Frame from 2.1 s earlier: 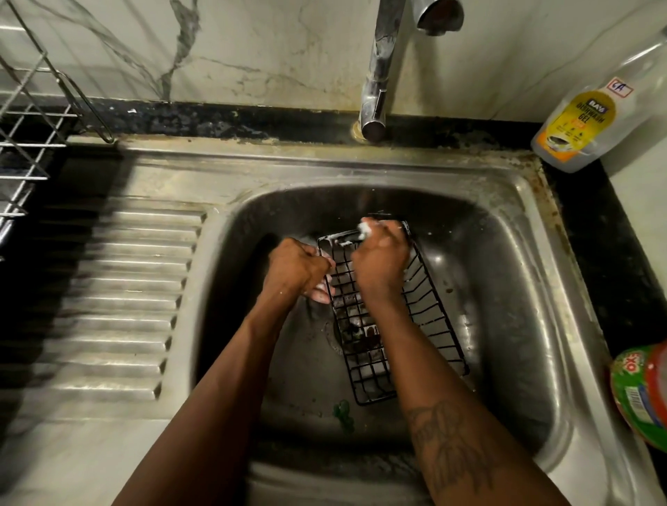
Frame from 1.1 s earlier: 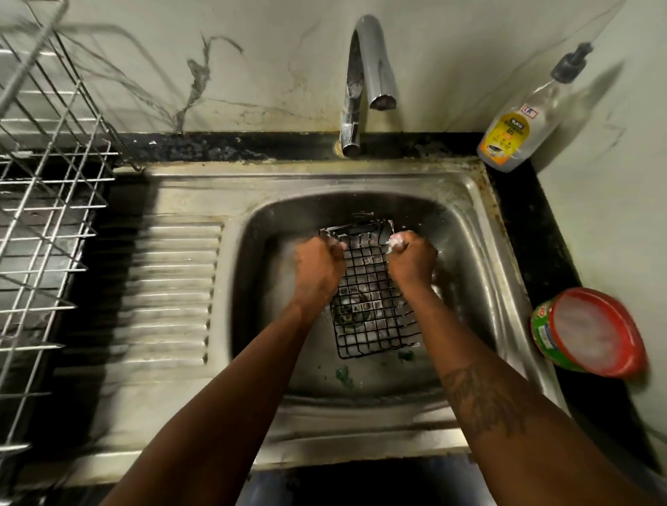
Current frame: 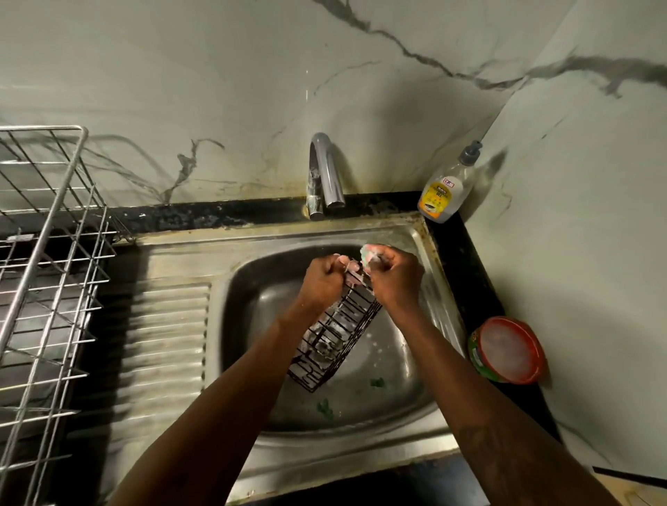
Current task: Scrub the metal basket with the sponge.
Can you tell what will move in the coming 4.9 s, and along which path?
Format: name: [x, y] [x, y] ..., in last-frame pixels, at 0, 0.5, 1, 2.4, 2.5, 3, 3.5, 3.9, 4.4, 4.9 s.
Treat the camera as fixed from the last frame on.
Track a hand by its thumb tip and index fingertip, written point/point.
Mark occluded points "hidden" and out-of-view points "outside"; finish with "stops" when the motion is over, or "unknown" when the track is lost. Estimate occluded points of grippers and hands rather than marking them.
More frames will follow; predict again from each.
black wire basket: [336, 329] [329, 325] [344, 286] [353, 288] [354, 283] [354, 282] [353, 283] [353, 286] stops
small soapy green sponge: [369, 257] [344, 259] [325, 260] [374, 255] [343, 280] [333, 294] [332, 292] [333, 299] [363, 276] [370, 284]
left hand: [343, 259]/[355, 275] [327, 268]/[329, 284] [312, 256]/[322, 280] [312, 249]/[319, 281] [311, 250]/[320, 281] [310, 252]/[316, 272] [315, 253]/[321, 279] [314, 253]/[318, 278] [340, 258]/[325, 290] [360, 236]/[343, 264]
right hand: [370, 260]/[368, 248] [346, 265]/[347, 247] [332, 265]/[326, 252] [386, 262]/[372, 252] [361, 286]/[347, 274] [344, 297]/[326, 292] [346, 292]/[331, 286] [345, 297]/[330, 292] [379, 279]/[372, 268] [376, 285]/[369, 274]

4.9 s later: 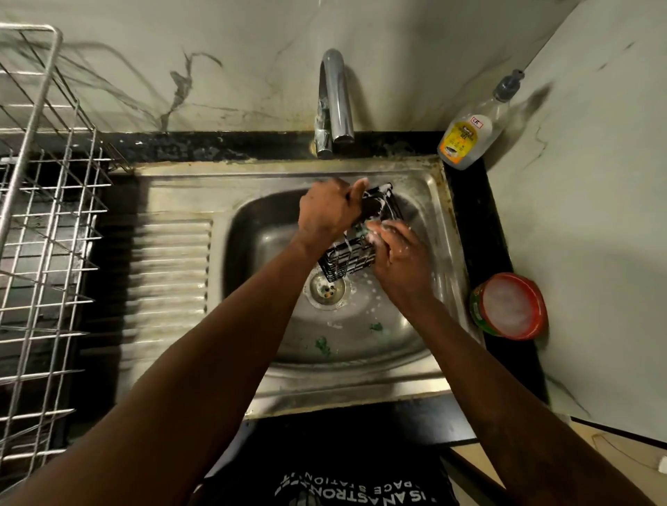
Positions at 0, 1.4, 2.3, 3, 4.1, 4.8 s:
black wire basket: [356, 236] [359, 231] [353, 244] [346, 249] [347, 243] [349, 239]
small soapy green sponge: [375, 232] [405, 217] [320, 224] [387, 209] [352, 214] [324, 254]
left hand: [369, 179]/[348, 209] [360, 185]/[341, 216] [295, 213]/[304, 241] [298, 215]/[303, 244] [290, 217]/[304, 240] [286, 209]/[298, 229]
right hand: [382, 234]/[375, 221] [412, 226]/[407, 214] [338, 232]/[326, 218] [398, 219]/[393, 203] [352, 223]/[350, 210] [331, 251]/[322, 244]

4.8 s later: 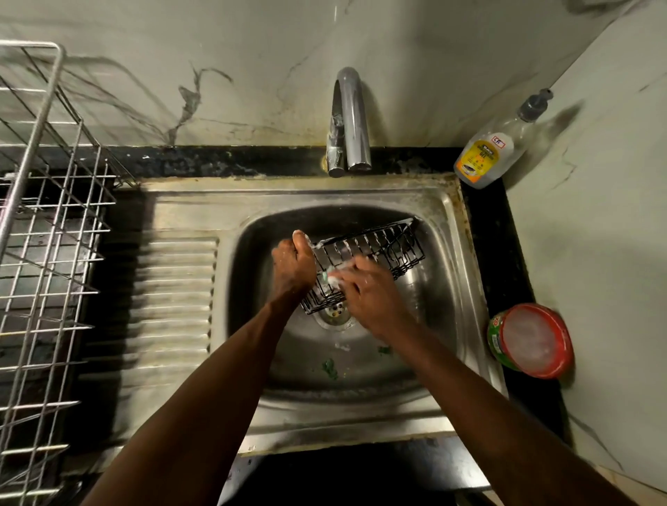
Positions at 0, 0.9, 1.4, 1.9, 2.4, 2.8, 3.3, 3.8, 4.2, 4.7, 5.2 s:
small soapy green sponge: [335, 279] [324, 257] [345, 267] [356, 278] [363, 277] [352, 234] [360, 230] [371, 231] [389, 232] [392, 258] [388, 224]
left hand: [296, 231]/[308, 251] [294, 231]/[309, 255] [298, 229]/[308, 253] [299, 230]/[308, 259] [293, 231]/[304, 257] [293, 228]/[300, 251] [294, 227]/[303, 249] [296, 230]/[308, 255] [294, 229]/[305, 252] [290, 231]/[299, 252] [287, 234]/[294, 255]
right hand: [342, 276]/[333, 268] [337, 263]/[325, 255] [358, 266]/[345, 263] [374, 272]/[362, 266] [377, 284]/[362, 272] [365, 234]/[351, 227] [375, 233]/[363, 225] [389, 232]/[373, 225] [406, 235]/[390, 227] [408, 256]/[395, 251] [405, 225]/[391, 220]

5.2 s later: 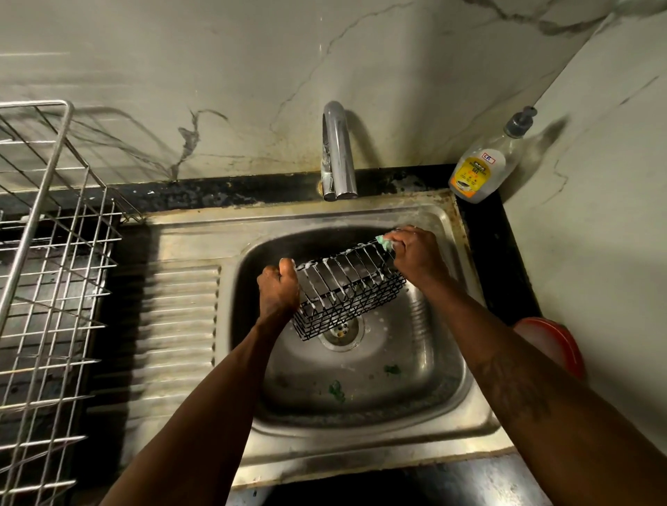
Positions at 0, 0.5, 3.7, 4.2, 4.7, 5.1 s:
black wire basket: [348, 287] [348, 284] [357, 276] [356, 273] stops
small soapy green sponge: [386, 242] [391, 242] [367, 238] [332, 261] [329, 281] [333, 284]
left hand: [285, 259]/[291, 280] [287, 261]/[292, 284] [327, 258]/[308, 254] unknown
right hand: [402, 242]/[388, 238] [404, 243]/[394, 235] [385, 246]/[370, 235] [340, 254]/[330, 253] [335, 280]/[323, 274] [345, 293]/[327, 281]

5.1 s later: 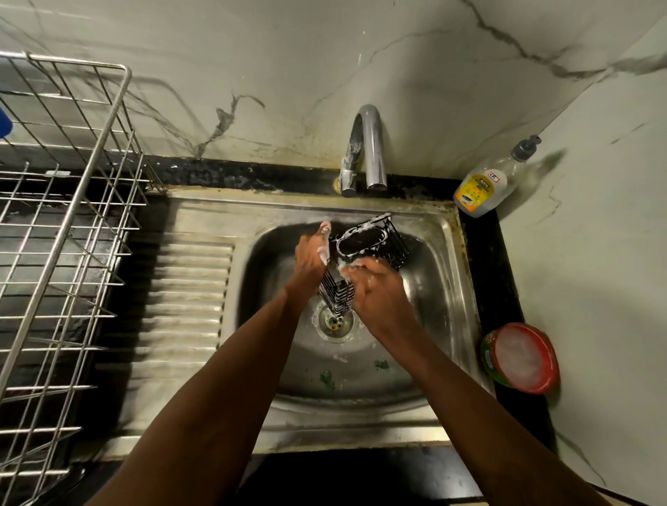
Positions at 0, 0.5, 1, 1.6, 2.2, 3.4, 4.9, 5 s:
black wire basket: [360, 263] [359, 282] [361, 276] [356, 283] [360, 284] [362, 303] [352, 285] [352, 285]
small soapy green sponge: [345, 271] [329, 283] [345, 278] [374, 265] [390, 260] [359, 256] [379, 242] [369, 240]
left hand: [324, 229]/[333, 247] [323, 230]/[331, 252] [338, 231]/[326, 267] [337, 240]/[320, 275] [341, 240]/[331, 277] [317, 252]/[321, 275] [314, 239]/[315, 271] [316, 235]/[316, 270]
right hand: [355, 281]/[340, 268] [357, 295]/[334, 281] [365, 290]/[352, 277] [394, 278]/[385, 259] [404, 267]/[399, 251] [371, 256]/[363, 252] [388, 242]/[385, 234] [369, 247]/[363, 237]

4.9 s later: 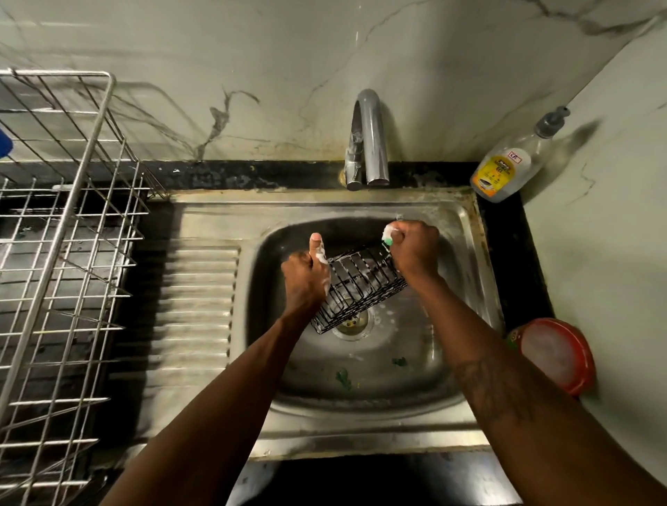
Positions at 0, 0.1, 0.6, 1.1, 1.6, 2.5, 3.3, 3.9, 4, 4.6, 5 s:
black wire basket: [361, 285] [361, 284] [362, 281] [362, 283] [363, 285] [360, 287] [345, 305] [343, 305] [345, 304] [343, 304] [349, 303]
small soapy green sponge: [390, 236] [379, 235] [402, 229] [400, 256] [415, 255] [352, 261] [351, 261] [371, 253] [377, 251] [374, 253] [312, 274]
left hand: [319, 238]/[321, 272] [321, 234]/[322, 271] [317, 230]/[324, 270] [316, 232]/[326, 271] [307, 227]/[323, 262] [284, 256]/[292, 268] [285, 278]/[295, 285] [282, 280]/[287, 289] [283, 278]/[284, 287] [279, 286]/[284, 293] [283, 281]/[293, 290]
right hand: [399, 235]/[396, 227] [378, 242]/[372, 232] [411, 238]/[407, 224] [410, 264]/[409, 247] [420, 268]/[416, 251] [353, 264]/[349, 258] [353, 263]/[351, 256] [378, 265]/[378, 249] [379, 263]/[380, 248] [381, 263]/[378, 250] [326, 279]/[310, 269]

